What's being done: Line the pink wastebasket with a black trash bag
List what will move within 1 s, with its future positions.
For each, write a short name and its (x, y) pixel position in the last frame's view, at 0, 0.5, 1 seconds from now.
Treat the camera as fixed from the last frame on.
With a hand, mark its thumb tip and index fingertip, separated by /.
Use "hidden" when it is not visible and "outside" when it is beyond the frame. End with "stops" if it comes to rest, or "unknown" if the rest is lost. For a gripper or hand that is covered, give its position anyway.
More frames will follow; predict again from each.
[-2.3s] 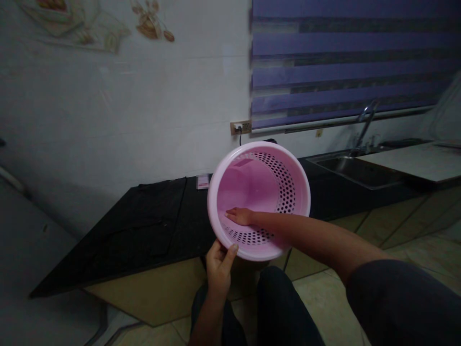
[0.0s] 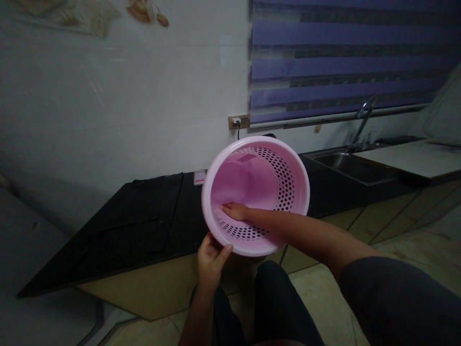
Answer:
left hand: (231, 242)/(222, 230) (228, 242)/(227, 234) (226, 243)/(227, 241)

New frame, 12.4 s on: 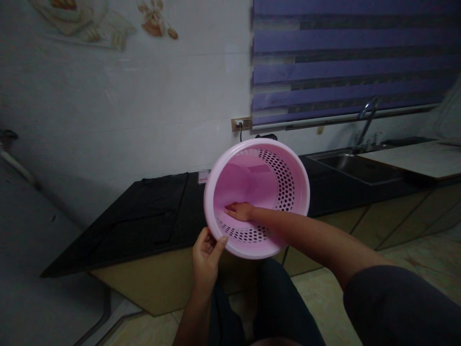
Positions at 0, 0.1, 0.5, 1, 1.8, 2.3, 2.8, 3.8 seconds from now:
pink plastic wastebasket: (256, 198) (257, 198) (257, 201) (262, 202) (261, 201) (254, 192) (253, 188) (259, 194)
left hand: (225, 234)/(222, 233) (225, 235)/(222, 233) (222, 234)/(217, 228) (222, 235)/(219, 229) (216, 227)/(222, 226) (209, 208)/(217, 212) (205, 202)/(213, 204) (202, 199)/(210, 201)

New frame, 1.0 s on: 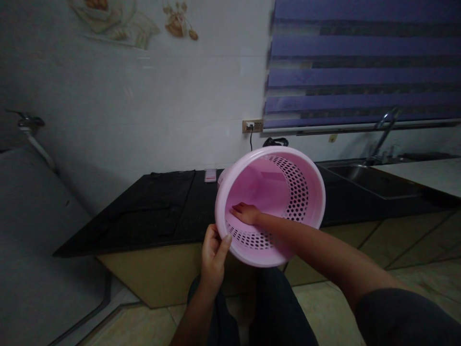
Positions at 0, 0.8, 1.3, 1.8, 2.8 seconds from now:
pink plastic wastebasket: (269, 206) (268, 204) (263, 195) (262, 190) (267, 197)
left hand: (229, 234)/(226, 228) (223, 226)/(228, 225) (217, 206)/(224, 211) (214, 199)/(221, 202) (211, 196)/(218, 199)

